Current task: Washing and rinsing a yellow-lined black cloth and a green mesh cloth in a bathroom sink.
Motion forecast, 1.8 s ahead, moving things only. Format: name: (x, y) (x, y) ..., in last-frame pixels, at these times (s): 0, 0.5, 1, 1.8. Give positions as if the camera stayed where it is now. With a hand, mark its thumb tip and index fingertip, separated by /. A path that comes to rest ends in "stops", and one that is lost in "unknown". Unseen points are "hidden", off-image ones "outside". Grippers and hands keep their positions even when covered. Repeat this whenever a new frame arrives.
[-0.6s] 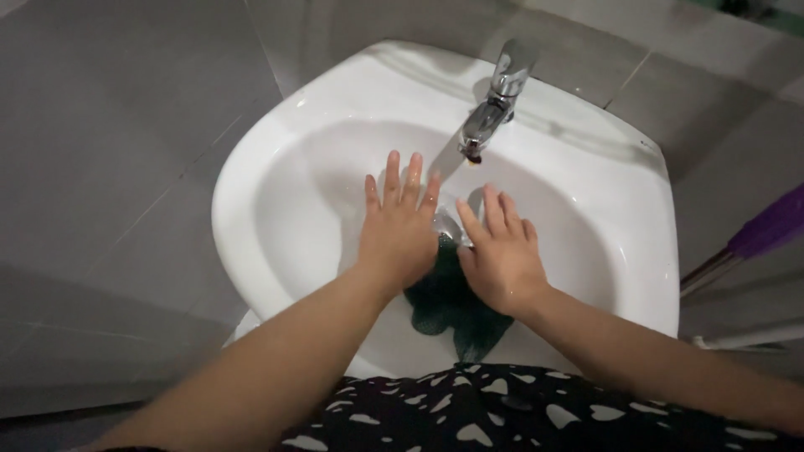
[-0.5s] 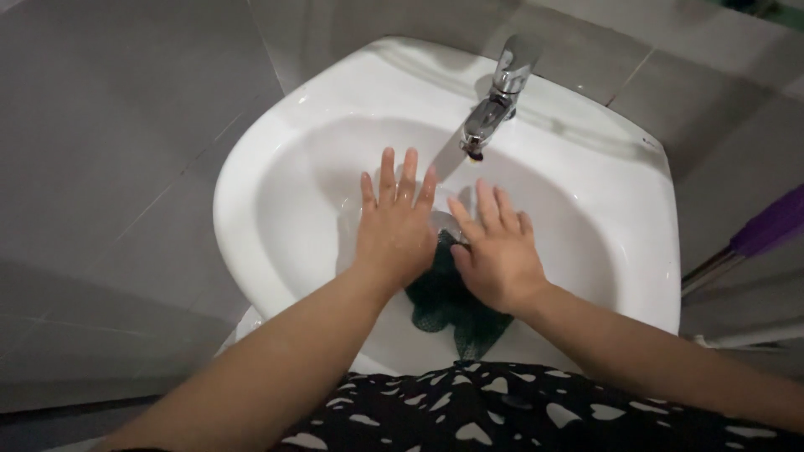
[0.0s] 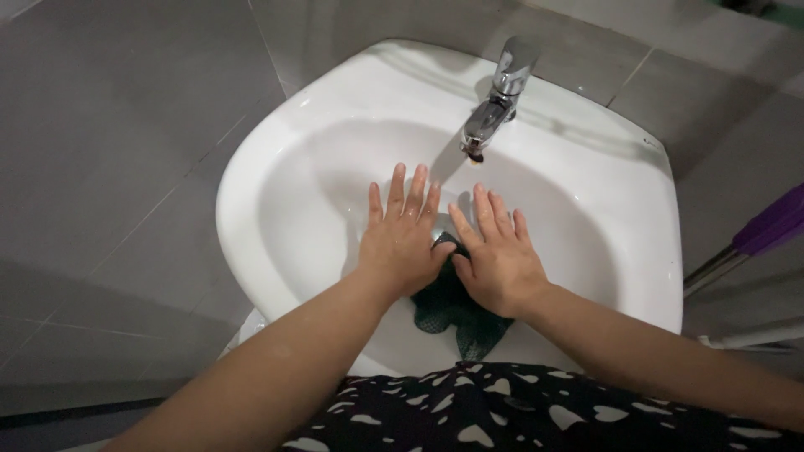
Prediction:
right hand: (455, 261)/(453, 205) (458, 253)/(461, 194) (467, 251)/(464, 194) (454, 279)/(447, 225)

